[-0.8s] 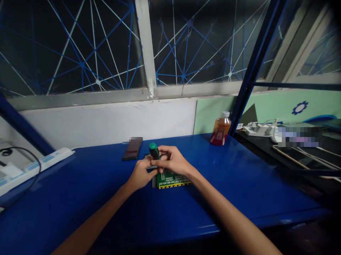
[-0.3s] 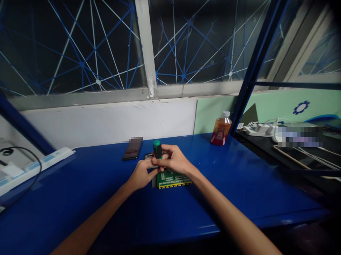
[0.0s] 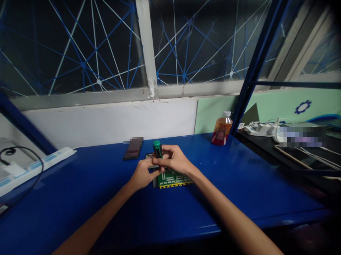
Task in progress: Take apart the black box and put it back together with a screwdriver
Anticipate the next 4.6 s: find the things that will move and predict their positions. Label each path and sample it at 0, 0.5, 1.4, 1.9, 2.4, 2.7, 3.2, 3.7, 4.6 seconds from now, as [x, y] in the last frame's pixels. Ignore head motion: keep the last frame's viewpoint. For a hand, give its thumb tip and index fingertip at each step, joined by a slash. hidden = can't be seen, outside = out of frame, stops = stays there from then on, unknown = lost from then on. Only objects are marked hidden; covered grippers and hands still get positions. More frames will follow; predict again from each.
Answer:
green and black screwdriver: [159, 152] [159, 152] [161, 150] [162, 148] [159, 149] [160, 149] [163, 149] [166, 148] [166, 147]
right hand: [154, 164]/[156, 159] [154, 162]/[155, 158] [155, 159]/[156, 155] [156, 154]/[156, 155] [154, 157]/[158, 158] [155, 155]/[161, 159] [156, 154]/[161, 158] [158, 151]/[163, 157] [159, 150]/[164, 156]

